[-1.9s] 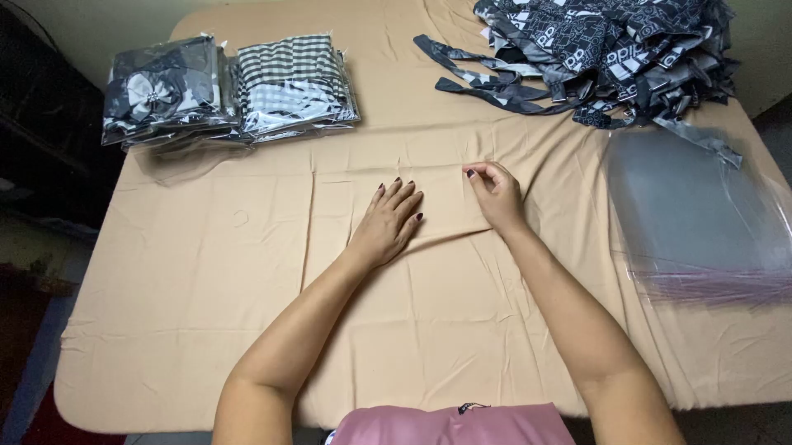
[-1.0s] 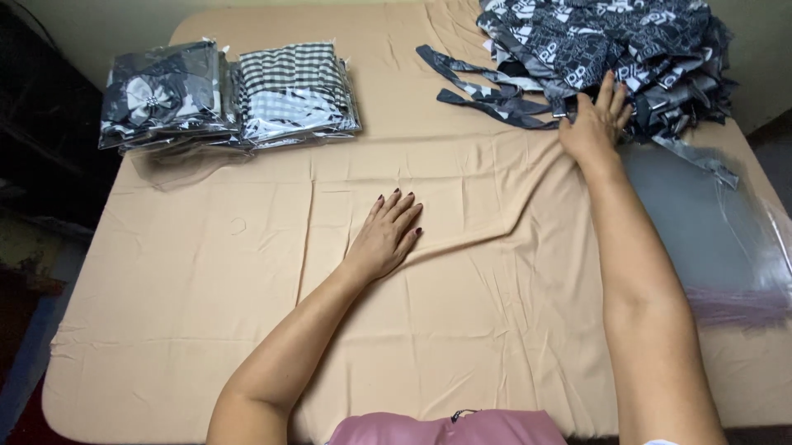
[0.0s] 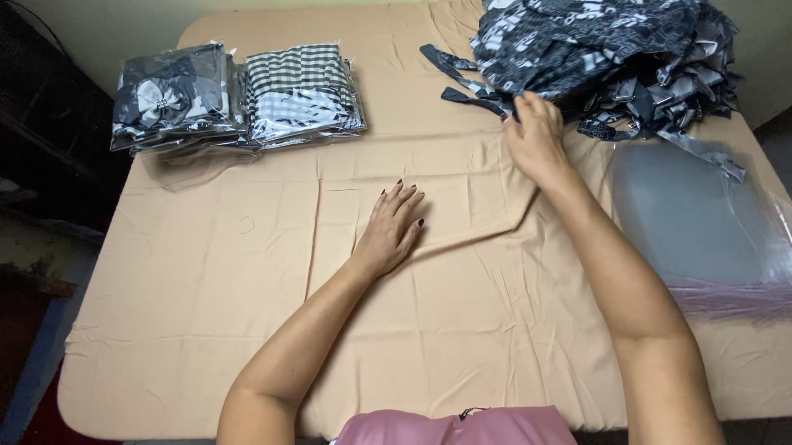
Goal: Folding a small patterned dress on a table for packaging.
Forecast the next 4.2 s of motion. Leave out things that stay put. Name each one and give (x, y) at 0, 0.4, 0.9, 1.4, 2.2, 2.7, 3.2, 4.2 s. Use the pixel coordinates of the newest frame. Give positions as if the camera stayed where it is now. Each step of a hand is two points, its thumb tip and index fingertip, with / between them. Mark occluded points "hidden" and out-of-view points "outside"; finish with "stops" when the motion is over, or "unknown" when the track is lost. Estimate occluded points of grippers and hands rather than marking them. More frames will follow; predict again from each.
small black-and-white logo-print dress: (588, 44) (573, 55) (576, 60) (458, 141) (414, 220) (407, 209) (425, 220) (431, 259)
bunch of black-and-white logo-print dresses: (554, 49) (528, 72) (517, 81) (519, 76) (517, 72) stops
left hand: (420, 224)/(424, 197) (420, 226)/(424, 198) (418, 225)/(423, 200) (429, 210)/(390, 155) (412, 153)/(394, 148) (392, 147)/(389, 142) (400, 162)/(396, 139) (394, 204)/(397, 173)
right hand: (507, 119)/(518, 99) (492, 130)/(492, 132) (548, 92)/(554, 86) (445, 156)/(444, 161) (527, 75)/(553, 55) (443, 197)/(425, 175) (470, 250)/(434, 178) (446, 225)/(443, 211)

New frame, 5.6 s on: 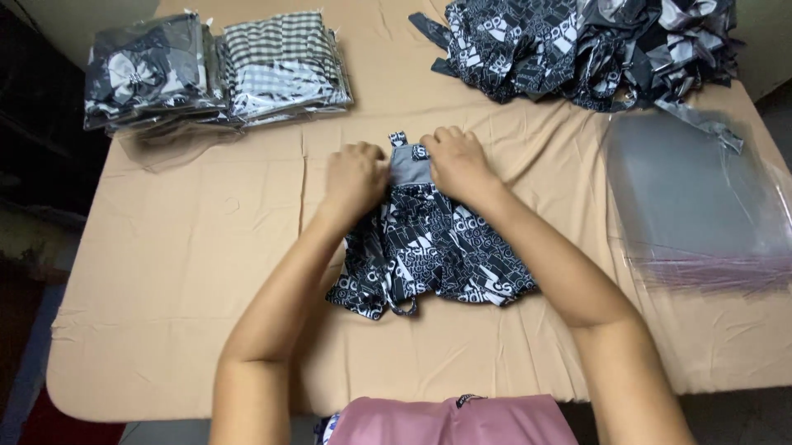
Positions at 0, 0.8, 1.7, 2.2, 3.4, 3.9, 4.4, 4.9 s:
left hand: (387, 170)/(383, 162) (404, 183)/(411, 168) (434, 201)/(436, 198) (433, 185)/(429, 190) (436, 181)/(440, 175) (448, 199)/(447, 195) (439, 134)/(438, 123) (439, 133)/(439, 128)
right hand: (431, 164)/(423, 147) (465, 197)/(469, 199) (491, 175)/(467, 161) (426, 173)/(441, 174) (410, 140)/(407, 146) (468, 106)/(458, 104) (471, 115)/(456, 121) (468, 117)/(453, 125)

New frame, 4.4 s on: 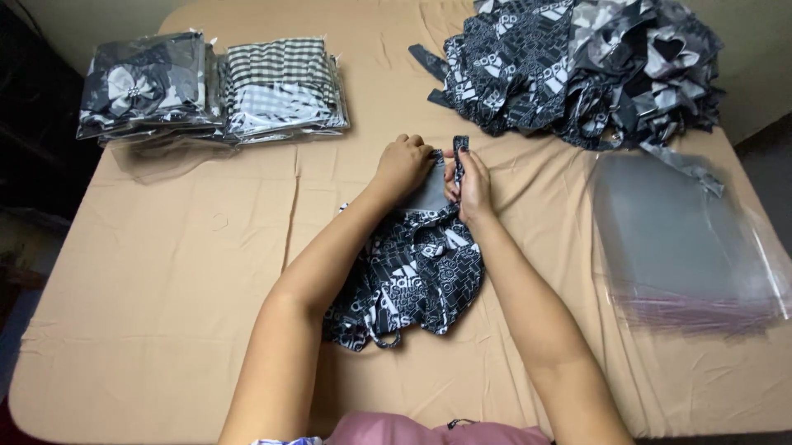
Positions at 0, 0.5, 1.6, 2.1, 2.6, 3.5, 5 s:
left hand: (431, 162)/(430, 152) (431, 161)/(431, 156) (421, 163)/(422, 154) (427, 164)/(429, 152) (428, 168)/(430, 158) (431, 175)/(434, 161) (432, 180)/(439, 166)
right hand: (462, 148)/(447, 152) (458, 150)/(444, 156) (435, 168)/(431, 177) (438, 165)/(433, 173) (440, 162)/(435, 167) (441, 164)/(441, 161) (442, 165)/(441, 161)

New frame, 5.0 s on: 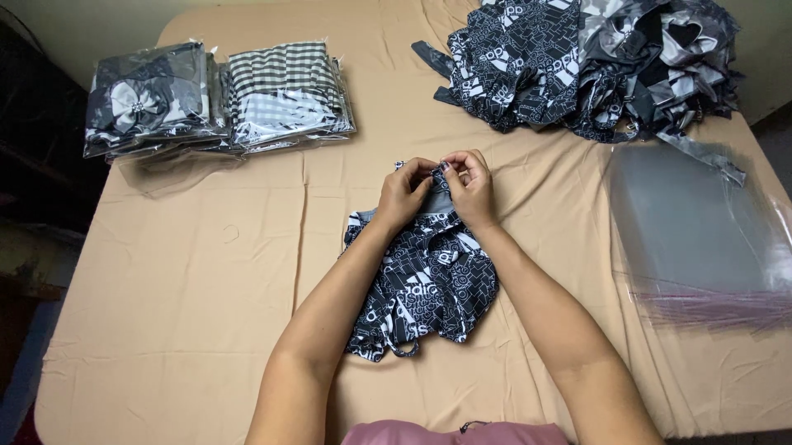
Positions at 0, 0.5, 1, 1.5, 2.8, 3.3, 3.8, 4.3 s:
left hand: (435, 180)/(442, 165) (434, 182)/(440, 170) (412, 162)/(411, 150) (418, 169)/(423, 155) (427, 173)/(423, 152) (428, 172)/(426, 161) (432, 177)/(430, 170) (431, 178)/(431, 173)
right hand: (445, 164)/(444, 160) (463, 155)/(461, 152) (435, 175)/(447, 160) (431, 169)/(437, 155) (434, 171)/(434, 168) (437, 170)/(441, 170) stops

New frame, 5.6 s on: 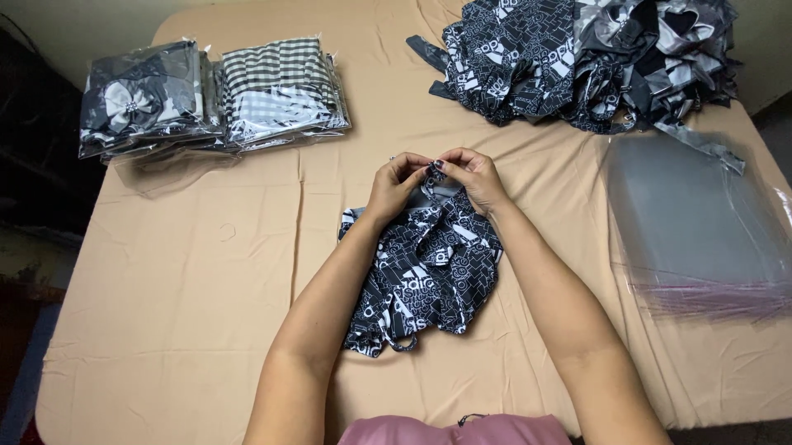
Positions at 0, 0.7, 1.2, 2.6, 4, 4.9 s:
right hand: (434, 166)/(436, 159) (437, 169)/(440, 160) (442, 169)/(443, 159) (446, 163)/(451, 154) (444, 165)/(442, 149) (443, 160)/(450, 140)

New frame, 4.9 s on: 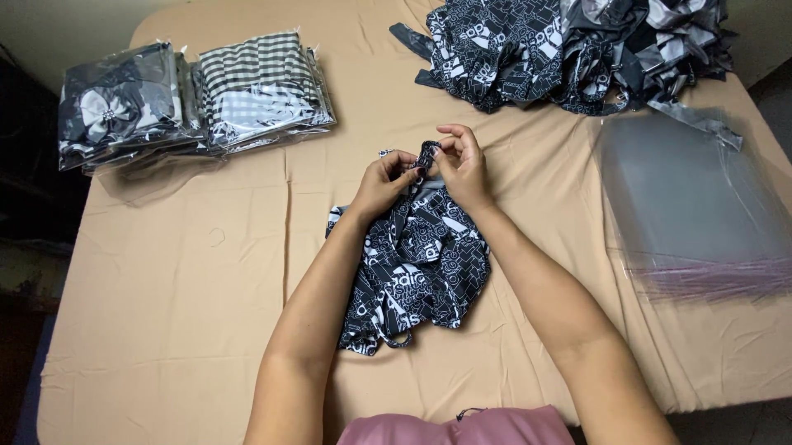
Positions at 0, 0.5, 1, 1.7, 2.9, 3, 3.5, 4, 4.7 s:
left hand: (423, 172)/(423, 161) (363, 130)/(392, 126) (352, 135)/(384, 131) (336, 241)/(346, 216) (416, 194)/(415, 197) (412, 181)/(412, 178) (409, 195)/(409, 197) (393, 180)/(399, 205) (376, 140)/(376, 140)
right hand: (434, 150)/(439, 130) (468, 129)/(476, 113) (424, 157)/(422, 170) (420, 157)/(420, 171) (444, 152)/(427, 128) (435, 160)/(417, 146) (576, 50)/(531, 79) (464, 70)/(447, 58) (421, 159)/(416, 142)

